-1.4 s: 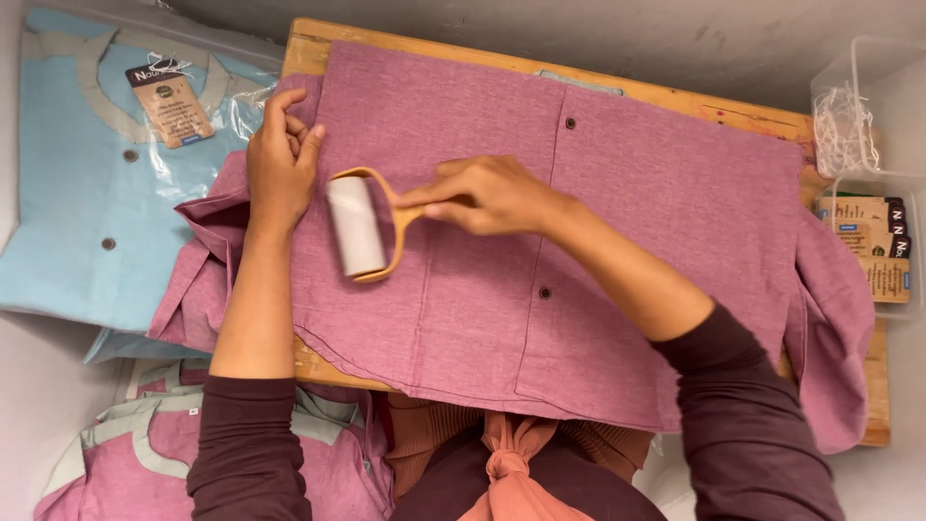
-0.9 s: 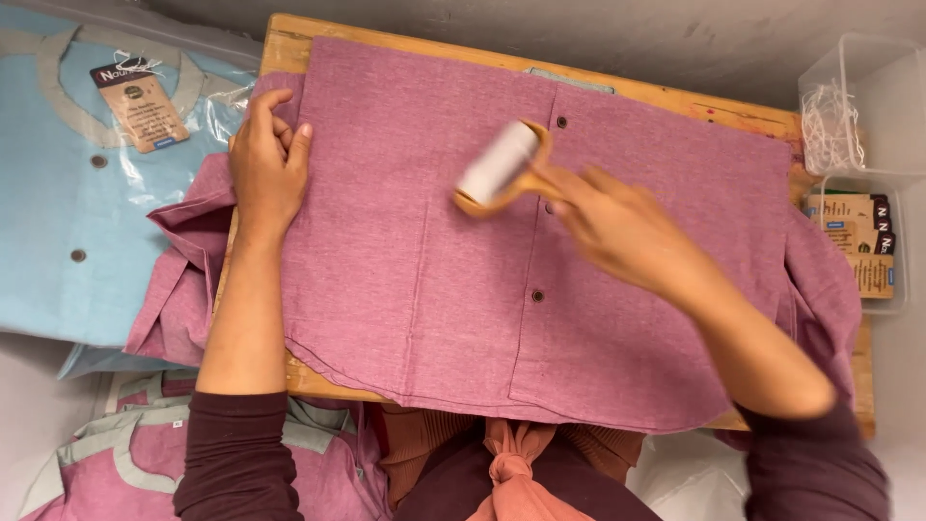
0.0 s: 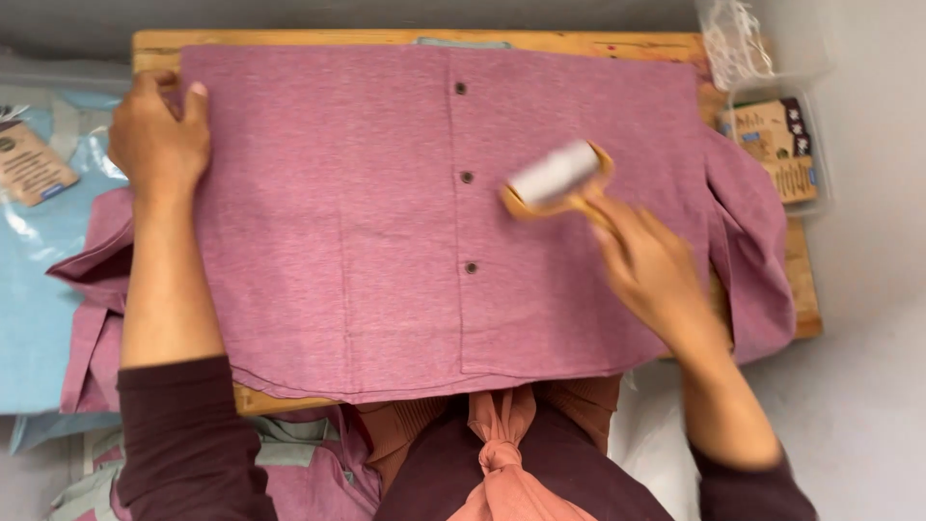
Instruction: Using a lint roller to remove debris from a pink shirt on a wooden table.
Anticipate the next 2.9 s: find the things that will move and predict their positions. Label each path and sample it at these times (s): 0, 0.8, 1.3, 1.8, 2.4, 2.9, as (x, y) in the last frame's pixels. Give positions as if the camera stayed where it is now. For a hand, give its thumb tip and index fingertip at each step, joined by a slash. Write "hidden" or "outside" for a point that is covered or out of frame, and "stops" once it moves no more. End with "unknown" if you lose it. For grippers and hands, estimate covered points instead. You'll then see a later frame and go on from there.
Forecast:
lint roller with yellow handle: (560, 187) (712, 266) (666, 157) (618, 175) (687, 309) (622, 311)
right hand: (595, 223)/(580, 193) (762, 323)/(746, 276) (676, 218)/(684, 175) (644, 231)/(639, 188) (732, 360)/(714, 316) (692, 332)/(661, 312)

